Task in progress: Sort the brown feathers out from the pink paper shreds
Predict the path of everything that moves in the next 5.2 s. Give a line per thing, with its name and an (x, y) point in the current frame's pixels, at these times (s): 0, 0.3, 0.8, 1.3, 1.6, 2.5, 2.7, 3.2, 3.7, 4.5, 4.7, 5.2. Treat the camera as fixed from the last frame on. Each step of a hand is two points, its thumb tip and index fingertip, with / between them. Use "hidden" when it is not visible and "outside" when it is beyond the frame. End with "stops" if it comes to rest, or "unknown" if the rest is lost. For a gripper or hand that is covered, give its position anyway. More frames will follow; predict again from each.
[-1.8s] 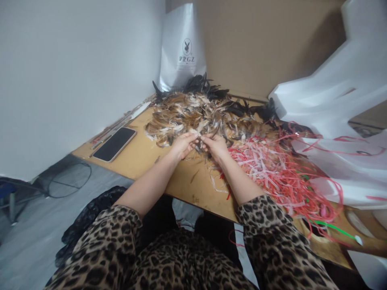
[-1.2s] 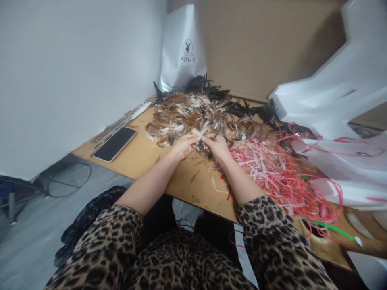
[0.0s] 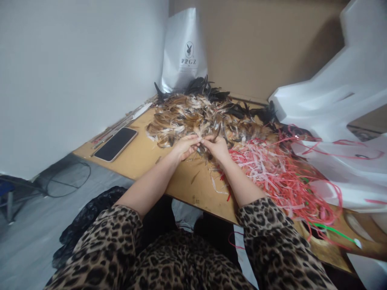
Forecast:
left hand: (201, 140)/(199, 138) (200, 139)/(197, 138) (200, 139)/(198, 139) (201, 140)/(201, 139) (204, 145)/(207, 144) (203, 144)/(206, 143) (204, 146)/(206, 143) (203, 142)/(202, 141) (201, 139)/(200, 138) (205, 143)/(205, 142) (204, 142)/(204, 142) (200, 139)/(199, 138)
right hand: (201, 140)/(202, 142) (201, 142)/(202, 143) (201, 142)/(203, 142) (207, 136)/(209, 139) (208, 134)/(211, 137) (210, 134)/(212, 137) (209, 135)/(211, 138) (214, 132)/(216, 133) (211, 134)/(211, 134) (205, 139)/(207, 140) (206, 137)/(207, 139) (200, 143)/(201, 141)

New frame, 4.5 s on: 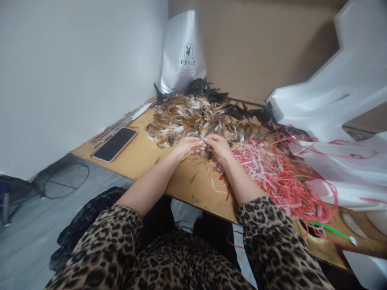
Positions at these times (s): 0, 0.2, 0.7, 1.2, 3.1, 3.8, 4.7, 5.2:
left hand: (204, 143)/(204, 142) (203, 141)/(203, 142) (199, 138)/(198, 138) stops

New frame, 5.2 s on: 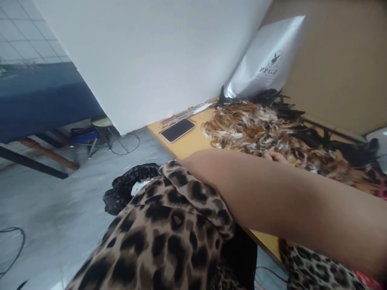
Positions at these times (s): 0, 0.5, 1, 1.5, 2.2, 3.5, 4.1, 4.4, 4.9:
small bunch of brown feathers: (287, 146) (312, 142) (352, 136) (272, 146) (270, 150) stops

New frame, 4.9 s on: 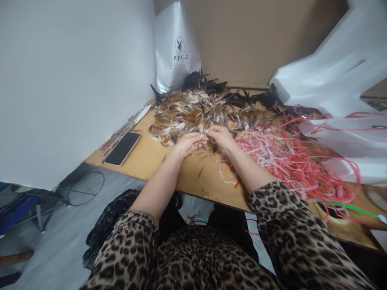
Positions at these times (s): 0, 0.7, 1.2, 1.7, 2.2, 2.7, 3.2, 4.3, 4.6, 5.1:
small bunch of brown feathers: (205, 132) (204, 129) (197, 126) (199, 127) (202, 130) (201, 131) (205, 130) stops
left hand: (204, 137)/(205, 137) (201, 133)/(200, 135) (192, 127)/(192, 128) (193, 127)/(192, 128) (199, 132)/(198, 131) (202, 133)/(200, 133) (204, 133)/(202, 134) (199, 131)/(198, 131) (201, 133)/(202, 133) (202, 132)/(201, 133)
right hand: (204, 131)/(208, 134) (219, 120)/(222, 124) (204, 145)/(205, 145) (205, 134)/(206, 136) (204, 131)/(205, 132) (202, 132)/(204, 132) (207, 128)/(210, 130) (204, 134)/(206, 131) (205, 131)/(207, 123) (204, 131)/(207, 124)

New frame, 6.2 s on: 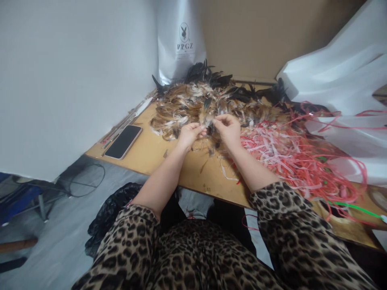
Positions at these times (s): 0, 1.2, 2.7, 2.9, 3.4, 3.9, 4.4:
small bunch of brown feathers: (209, 122) (207, 124) (205, 127) (205, 127) (204, 129) stops
left hand: (206, 126)/(204, 128) (203, 131)/(204, 128) (199, 132)/(204, 130) (199, 132)/(203, 130) (199, 132)/(203, 131) stops
right hand: (213, 120)/(216, 120) (211, 124)/(212, 123) (211, 129)/(207, 130) (210, 130)/(207, 131) (211, 131)/(208, 131) (211, 134)/(206, 135) (213, 133)/(206, 136)

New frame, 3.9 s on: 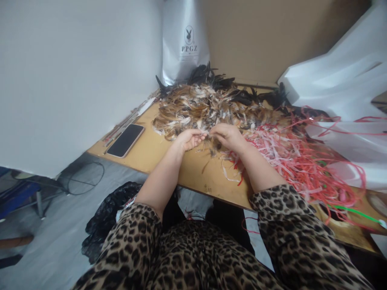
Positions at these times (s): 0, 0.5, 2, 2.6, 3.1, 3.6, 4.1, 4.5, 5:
small bunch of brown feathers: (207, 131) (208, 132) (212, 128) (208, 124) (211, 125) (214, 125) stops
left hand: (202, 133)/(205, 132) (204, 134)/(206, 132) (210, 132)/(211, 132) (208, 126)/(206, 126) (211, 129)/(211, 129) (211, 129)/(211, 130) (214, 132)/(213, 134) (211, 129)/(211, 130) (213, 132)/(213, 133)
right hand: (214, 135)/(209, 136) (216, 134)/(209, 136) (217, 128)/(218, 128) (213, 123)/(211, 128) (213, 125)/(213, 129) (217, 122)/(219, 126) (215, 123)/(217, 128) (221, 118)/(223, 122) (214, 125)/(215, 128)

